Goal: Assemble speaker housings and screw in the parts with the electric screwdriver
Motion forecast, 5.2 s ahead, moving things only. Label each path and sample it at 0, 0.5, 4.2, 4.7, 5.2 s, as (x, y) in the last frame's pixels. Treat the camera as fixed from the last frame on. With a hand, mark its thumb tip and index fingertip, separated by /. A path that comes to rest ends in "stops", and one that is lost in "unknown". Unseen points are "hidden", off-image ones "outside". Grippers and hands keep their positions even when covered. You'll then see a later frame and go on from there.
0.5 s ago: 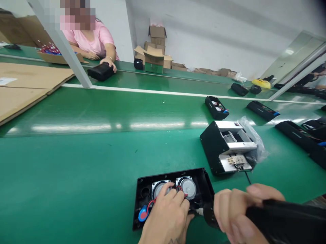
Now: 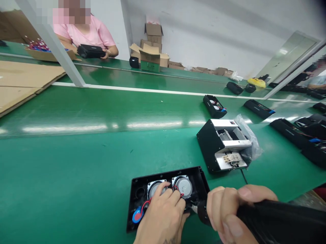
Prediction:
black electric screwdriver: hidden (244, 227) hidden (265, 160) (265, 160)
black speaker housing with two drivers: (167, 199) (166, 199) (169, 106) stops
black speaker housing with two drivers: hidden hidden hidden (138, 205) (177, 195)

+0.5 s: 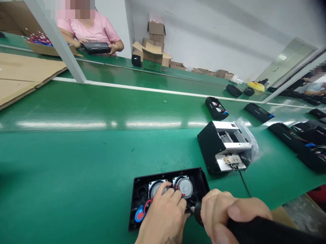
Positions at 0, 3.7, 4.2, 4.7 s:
black electric screwdriver: (252, 225) hidden (266, 163) (266, 163)
black speaker housing with two drivers: (169, 198) (175, 107) stops
black speaker housing with two drivers: hidden hidden (141, 203) (180, 194)

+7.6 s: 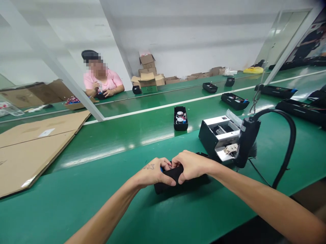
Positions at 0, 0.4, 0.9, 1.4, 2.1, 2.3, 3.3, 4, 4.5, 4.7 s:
left hand: (176, 187)/(168, 180) (177, 186)/(168, 180) (176, 185)/(167, 179) (176, 185)/(167, 179) (176, 185)/(165, 179) (176, 185)/(166, 179) (176, 185)/(166, 179) (173, 176)/(165, 171) (173, 177)/(166, 173) (174, 180)/(166, 175)
right hand: (180, 186)/(179, 175) (179, 188)/(180, 176) (178, 187)/(181, 176) (177, 187)/(178, 177) (178, 187)/(179, 175) (178, 188)/(179, 175) (177, 188)/(179, 176) (176, 179)/(173, 165) (176, 180)/(177, 168) (176, 184)/(179, 171)

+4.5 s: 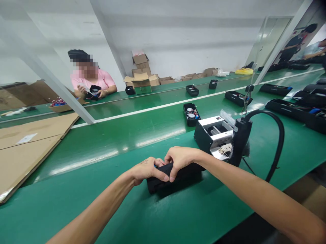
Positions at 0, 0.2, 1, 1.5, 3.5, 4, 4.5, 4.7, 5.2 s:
black speaker housing with two drivers: (174, 176) (175, 179) (183, 190) (182, 187) hidden (184, 177) (179, 191) stops
small green circuit board: hidden hidden (179, 209) hidden hidden hidden (170, 175) (169, 176) (172, 179)
left hand: (169, 181)/(161, 177) (170, 184)/(161, 179) (174, 208)/(176, 209) (170, 208)/(175, 207) unknown
right hand: (171, 184)/(173, 171) (171, 188)/(174, 174) (184, 205)/(177, 210) (184, 201)/(179, 208) unknown

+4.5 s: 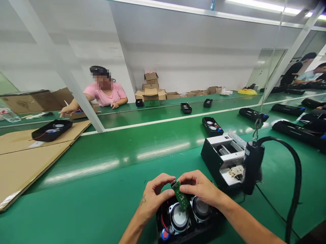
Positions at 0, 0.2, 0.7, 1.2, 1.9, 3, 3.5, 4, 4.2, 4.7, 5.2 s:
tiny black plastic piece: hidden hidden hidden hidden hidden (179, 180) (173, 178) (178, 164) (180, 157) hidden hidden
left hand: (173, 192)/(174, 182) (177, 201)/(175, 186) (182, 206)/(176, 188) (181, 196)/(174, 189) (182, 194)/(176, 188) (179, 192)/(175, 182) (176, 185)/(173, 178) (179, 190)/(177, 182) (178, 186)/(175, 179) (174, 184)/(173, 176) (173, 184)/(172, 177)
right hand: (178, 190)/(175, 189) (178, 194)/(174, 191) (180, 194)/(175, 194) (179, 189)/(177, 186) (178, 189)/(185, 192) (183, 181)/(180, 181) (176, 181)/(174, 182) (186, 148)/(185, 150) (180, 159)/(177, 160) (177, 135)/(178, 137) (179, 132)/(180, 130)

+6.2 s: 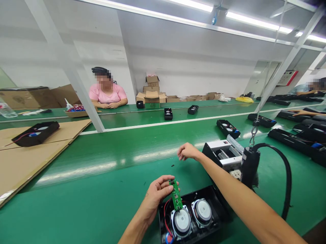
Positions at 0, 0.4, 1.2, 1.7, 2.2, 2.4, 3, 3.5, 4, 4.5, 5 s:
black speaker housing with two drivers: (193, 218) (193, 218) (193, 218) (195, 219) (194, 220) (194, 220) (194, 219) (193, 219) (192, 203) (188, 206) (188, 206)
small green circuit board: (176, 195) (176, 195) (179, 194) (187, 230) (187, 235) (188, 237) (189, 242) (192, 242) hidden hidden hidden
tiny black plastic piece: (173, 165) (180, 147) hidden hidden hidden hidden hidden hidden hidden hidden hidden
left hand: (175, 186)/(174, 179) (175, 186)/(174, 179) (179, 196)/(172, 187) outside/(178, 232) (178, 243)/(181, 234) (178, 243)/(183, 238) (182, 240)/(186, 238) outside/(188, 241) (185, 225)/(179, 220) (184, 216)/(176, 212) (186, 218)/(176, 211)
right hand: (175, 149)/(177, 150) (177, 146)/(178, 146) (181, 199)/(179, 191) (194, 226)/(190, 233) (202, 239)/(198, 242) (210, 239)/outside outside outside (189, 227)/(189, 215) (187, 218)/(188, 206) (185, 224)/(185, 207)

